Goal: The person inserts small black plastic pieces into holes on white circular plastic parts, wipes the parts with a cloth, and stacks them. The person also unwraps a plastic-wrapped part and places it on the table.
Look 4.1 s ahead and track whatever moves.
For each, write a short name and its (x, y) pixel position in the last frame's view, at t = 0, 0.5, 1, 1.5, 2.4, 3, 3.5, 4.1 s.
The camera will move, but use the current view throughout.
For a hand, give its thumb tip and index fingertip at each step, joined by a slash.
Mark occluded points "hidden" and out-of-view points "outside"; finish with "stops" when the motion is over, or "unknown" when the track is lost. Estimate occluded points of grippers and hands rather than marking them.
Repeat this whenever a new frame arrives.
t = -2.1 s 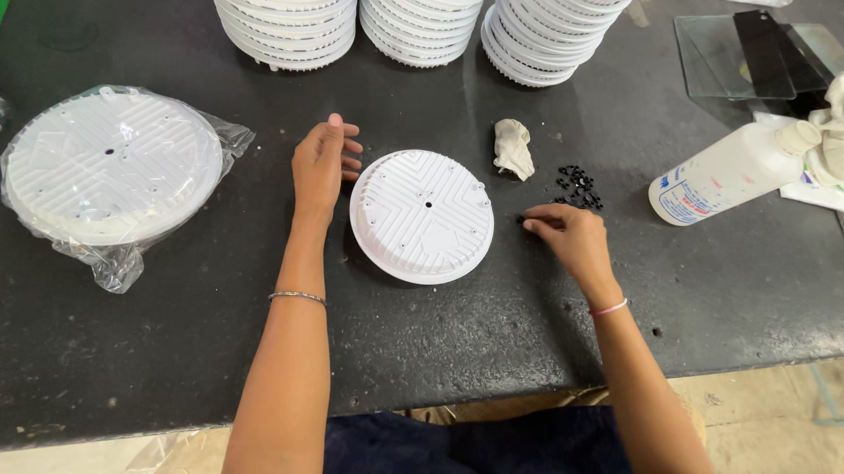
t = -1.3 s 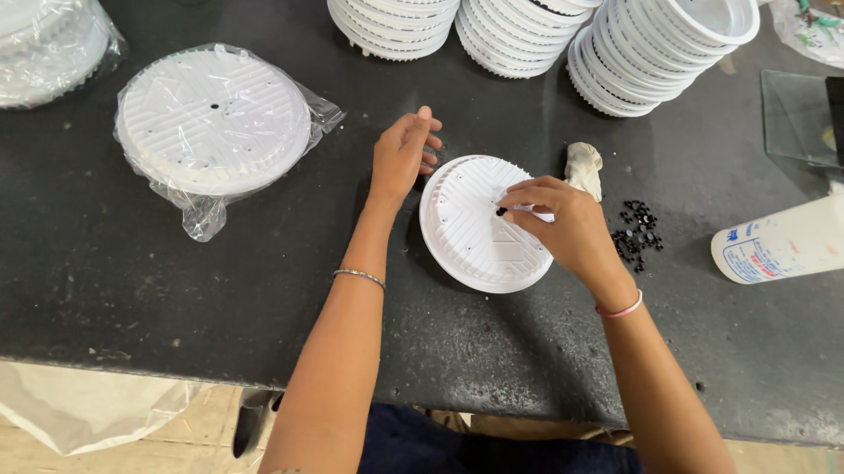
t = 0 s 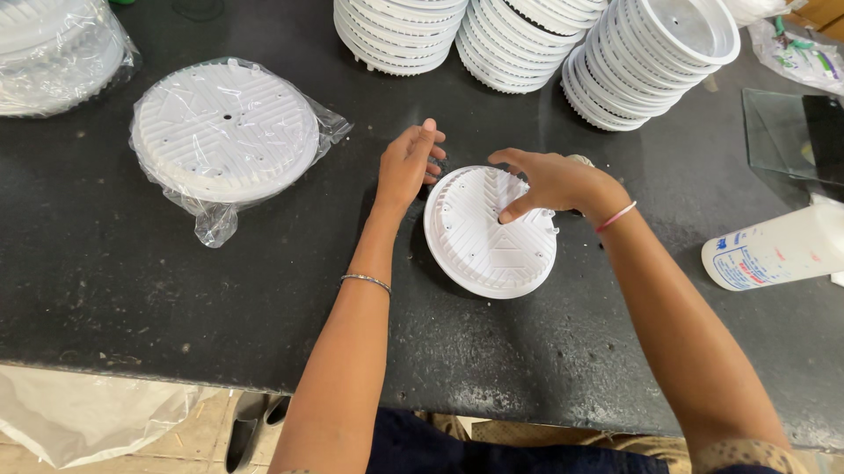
small black plastic plug: (500, 219) (499, 219) (498, 219) (532, 244) hidden hidden hidden hidden
white circular plastic part: (491, 232) (491, 232) (491, 232) (524, 255) (529, 164) (505, 170) (508, 173) (489, 172)
left hand: (430, 122)/(442, 140) (430, 128)/(440, 143) (448, 129)/(441, 141) (492, 160)/(483, 165) (405, 107)/(447, 82) (378, 115)/(440, 86) (389, 114)/(443, 84) (378, 116)/(434, 85)
right hand: (505, 225)/(495, 159) (501, 228)/(488, 162) (515, 214)/(541, 154) (599, 284)/(567, 268) (677, 162)/(630, 114) (637, 168)/(568, 128) (626, 166)/(561, 133) (588, 162)/(520, 145)

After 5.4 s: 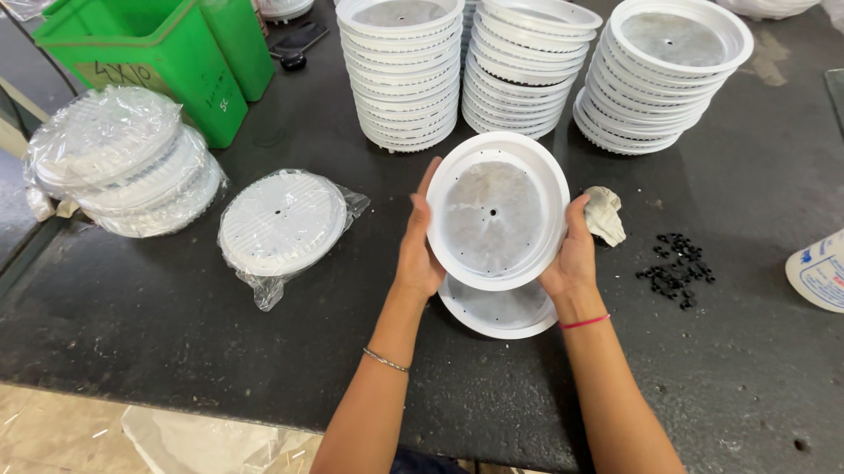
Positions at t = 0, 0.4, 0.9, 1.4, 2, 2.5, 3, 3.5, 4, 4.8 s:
white circular plastic part: (497, 211) (490, 211) (478, 211) (467, 207) (467, 207) (465, 205) (464, 202) (495, 208) (514, 224) (504, 229)
small off-white wiping cloth: (604, 215) (604, 215) (593, 207) outside hidden hidden hidden hidden (572, 171) (469, 192)
white plastic bottle with printed label: (819, 271) (819, 271) (819, 271) (819, 271) outside outside outside outside stops
left hand: (413, 196)/(441, 165) (442, 207)/(449, 196) (435, 200)/(443, 192) (424, 195)/(437, 188) (423, 197)/(437, 189) (421, 195)/(437, 186) (423, 195)/(433, 186) (475, 218)/(456, 191) (487, 222)/(475, 173) (483, 230)/(484, 175)
right hand: (586, 195)/(537, 185) (618, 184)/(597, 175) (589, 204)/(609, 207) outside outside outside outside outside (594, 160)/(599, 117) (496, 207)/(485, 188)

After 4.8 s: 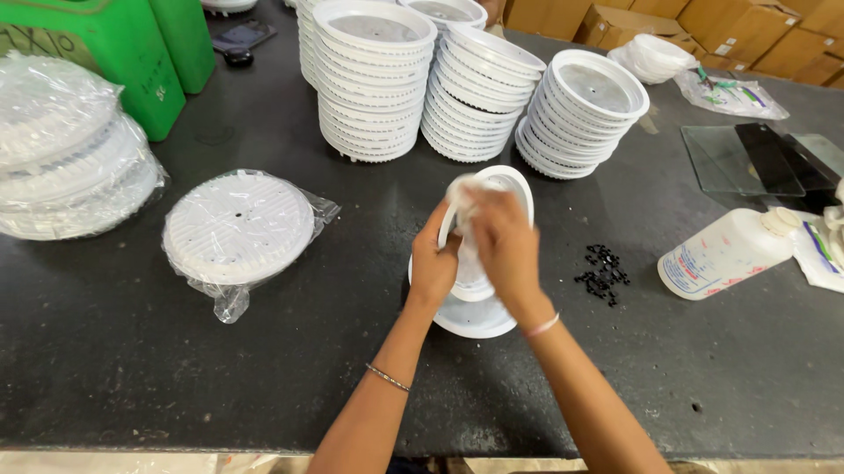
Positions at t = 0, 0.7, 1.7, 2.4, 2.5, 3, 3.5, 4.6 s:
white circular plastic part: (477, 237) (492, 238) (476, 237) (473, 219) (467, 214) (458, 207) (427, 208) (613, 81)
small off-white wiping cloth: (463, 200) (535, 212) (495, 195) (544, 257) (551, 267) (567, 242) (572, 240) (546, 234)
left hand: (458, 238)/(460, 187) (467, 235)/(472, 185) (451, 234)/(450, 189) (441, 223)/(432, 188) (433, 220)/(423, 191) (406, 203)/(412, 194) (352, 209)/(386, 196) (571, 38)/(575, 52)
right hand: (478, 216)/(471, 199) (543, 192)/(553, 183) (498, 196)/(497, 180) (542, 245)/(539, 239) (553, 255)/(548, 247) (581, 233)/(574, 228) (587, 236)/(579, 229) (562, 227)/(555, 217)

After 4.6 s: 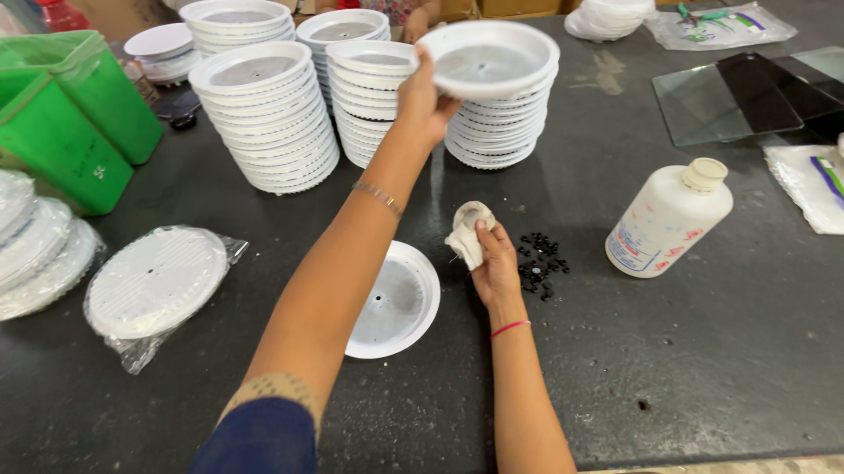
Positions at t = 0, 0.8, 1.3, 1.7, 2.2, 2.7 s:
white circular plastic part: (485, 61) (507, 52) (509, 59) (509, 59) (509, 59) hidden
small off-white wiping cloth: (468, 233) (467, 230) (474, 228) (476, 242) (460, 297) (459, 291)
left hand: (421, 30)/(445, 41) (502, 30)/(449, 35) (469, 120)/(443, 81) (492, 374)/(496, 347) (471, 461)/(469, 452) outside
right hand: (481, 223)/(476, 213) (479, 220)/(474, 211) (484, 214)/(479, 203) (484, 219)/(491, 208) (466, 271)/(481, 258) (462, 276)/(472, 262)

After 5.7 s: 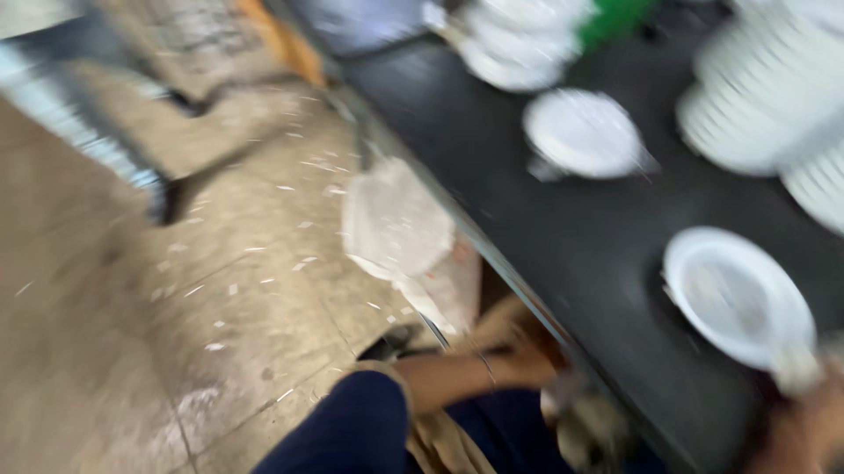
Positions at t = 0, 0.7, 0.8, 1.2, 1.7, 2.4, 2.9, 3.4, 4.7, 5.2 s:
small off-white wiping cloth: (799, 369) (809, 366) (806, 366) (793, 362) (828, 380) (840, 390) (834, 385) outside (841, 376) (771, 271)
left hand: (566, 378)/(569, 348) outside/(618, 453) outside/(606, 472) outside/(679, 440) outside/(678, 457) (626, 255)/(630, 254) (612, 258)/(609, 227) (611, 259)/(607, 235) (695, 232)/(685, 231) (676, 276)/(663, 258)
right hand: (817, 353)/outside (838, 364)/outside (835, 365)/outside (816, 362)/(830, 363) outside outside outside outside outside (771, 264)/(780, 252)

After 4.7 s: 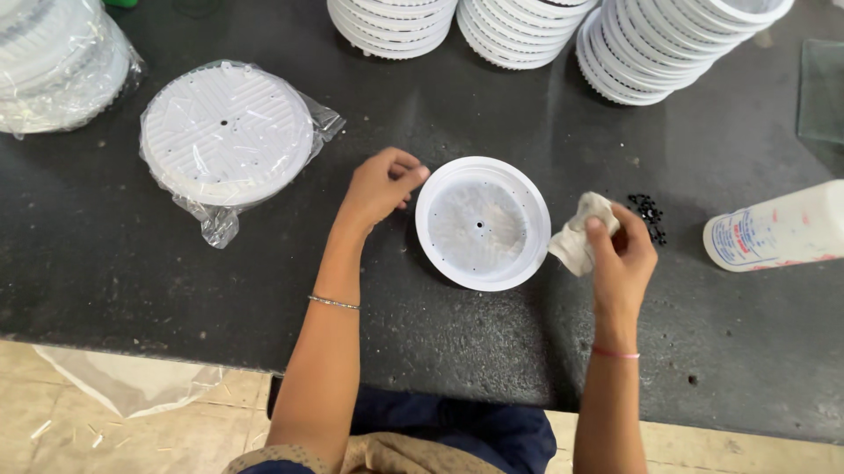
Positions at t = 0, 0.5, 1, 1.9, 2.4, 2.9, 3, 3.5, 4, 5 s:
white circular plastic part: (483, 224) (481, 223) (483, 222) (486, 219) (482, 250) (477, 248) (476, 249) (475, 232) stops
small off-white wiping cloth: (582, 233) (499, 171) (435, 168) (471, 153) (420, 219) (447, 318) (471, 330) (491, 294) (467, 311) (547, 242)
left hand: (424, 172)/(417, 168) (436, 223)/(418, 207) (439, 224)/(420, 208) (442, 215)/(426, 203) (411, 149)/(425, 184) (444, 209)/(439, 200) (444, 209)/(439, 201) (453, 185)/(422, 170) (460, 196)/(450, 170) (458, 195)/(440, 137)
right hand: (594, 221)/(606, 205) (496, 164)/(496, 147) (437, 176)/(425, 163) (473, 157)/(471, 147) (439, 232)/(416, 219) (485, 322)/(445, 321) (510, 329)/(472, 331) (509, 308)/(488, 292) (501, 334)/(466, 310) (563, 253)/(540, 238)

